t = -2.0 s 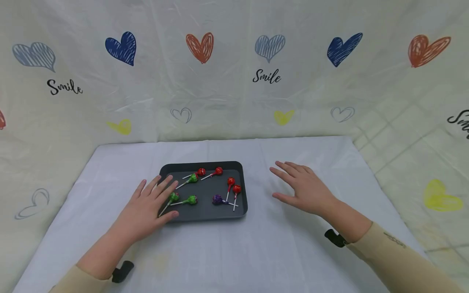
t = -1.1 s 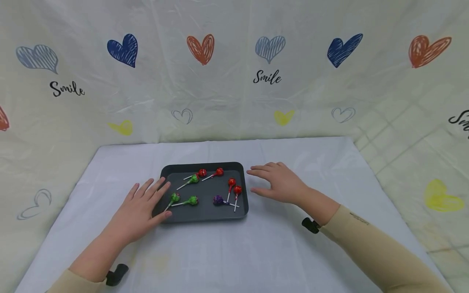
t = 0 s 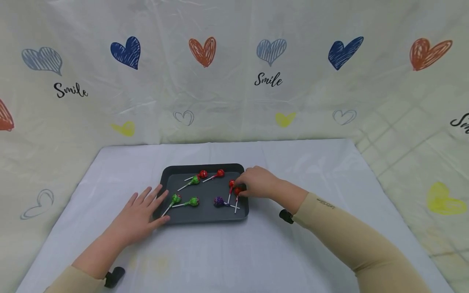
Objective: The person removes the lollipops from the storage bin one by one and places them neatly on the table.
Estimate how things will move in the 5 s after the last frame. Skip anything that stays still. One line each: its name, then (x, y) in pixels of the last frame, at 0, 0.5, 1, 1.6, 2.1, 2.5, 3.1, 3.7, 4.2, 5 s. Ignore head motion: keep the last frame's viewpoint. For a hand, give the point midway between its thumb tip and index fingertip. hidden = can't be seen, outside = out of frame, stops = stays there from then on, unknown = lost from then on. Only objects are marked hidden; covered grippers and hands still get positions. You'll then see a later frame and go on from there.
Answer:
red lollipop: (237, 195) (237, 195) (237, 195) (242, 186) (259, 178) (261, 186) (262, 189) stops
right hand: (243, 193) (242, 195) (242, 193) (248, 184) (264, 177) (267, 183) (268, 186) (267, 186) (263, 181) (241, 178)

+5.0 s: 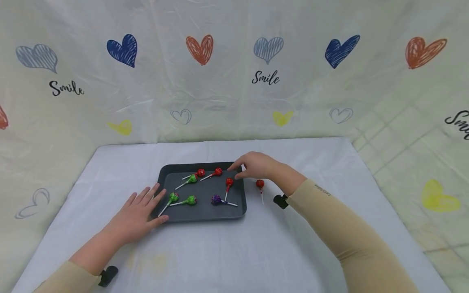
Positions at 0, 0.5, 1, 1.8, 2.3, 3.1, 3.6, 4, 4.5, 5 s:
red lollipop: (229, 186) (229, 186) (228, 185) (228, 185) (227, 182) (242, 177) (262, 180) (269, 181) (271, 186) (269, 187)
right hand: (239, 176) (235, 180) (235, 183) (233, 183) (231, 180) (248, 175) (267, 178) (275, 178) (276, 183) (275, 183)

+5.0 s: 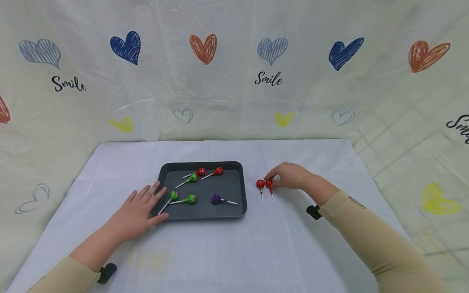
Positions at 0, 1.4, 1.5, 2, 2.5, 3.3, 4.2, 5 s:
purple lollipop: (219, 199) (219, 199) (219, 199) (219, 199) (217, 200) (216, 202) (218, 194) (246, 183)
right hand: (276, 184) (236, 181) (231, 182) (223, 191) (220, 200) (220, 204) (221, 193) (251, 182)

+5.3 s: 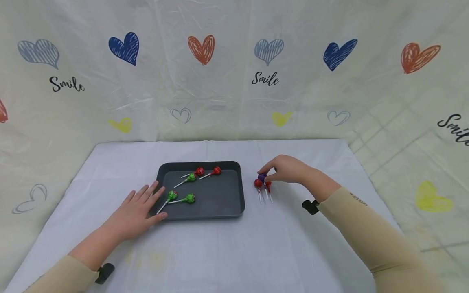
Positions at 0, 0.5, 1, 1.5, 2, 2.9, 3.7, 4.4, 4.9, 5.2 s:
purple lollipop: (263, 181) (278, 179) (277, 184) stops
right hand: (268, 179) (284, 178) (282, 183) (281, 183) (282, 176) (256, 173) (228, 170) (221, 170) (223, 173) (224, 178)

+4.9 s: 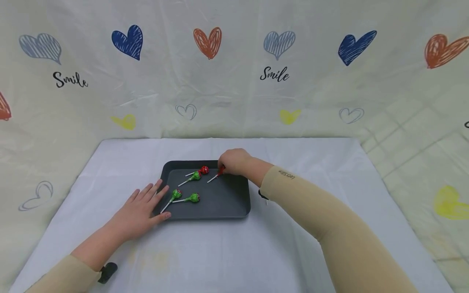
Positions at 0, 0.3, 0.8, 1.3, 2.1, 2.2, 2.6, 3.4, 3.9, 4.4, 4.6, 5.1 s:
red lollipop: (219, 173) (222, 178) (222, 188) (222, 188) (224, 188) (223, 187) (225, 181) (257, 178) (290, 179) (295, 184) stops
right hand: (229, 173) (230, 178) (230, 186) (228, 186) (228, 188) (228, 187) (229, 180) (263, 175) (295, 177) (300, 181) stops

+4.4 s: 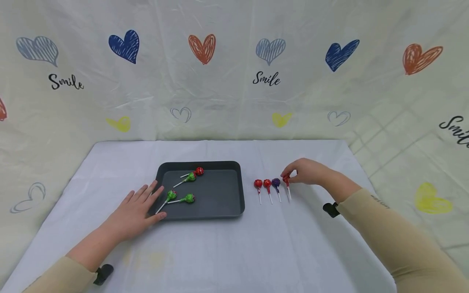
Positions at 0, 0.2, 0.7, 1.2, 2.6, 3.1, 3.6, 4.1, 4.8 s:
green lollipop: (186, 199) (186, 199) (186, 199) (186, 199) (186, 199) (186, 199) (186, 199) (184, 199) (200, 197)
right hand: (292, 180) (290, 182) (289, 183) (288, 176) (227, 174) (206, 184) (197, 196) (193, 200) (207, 195)

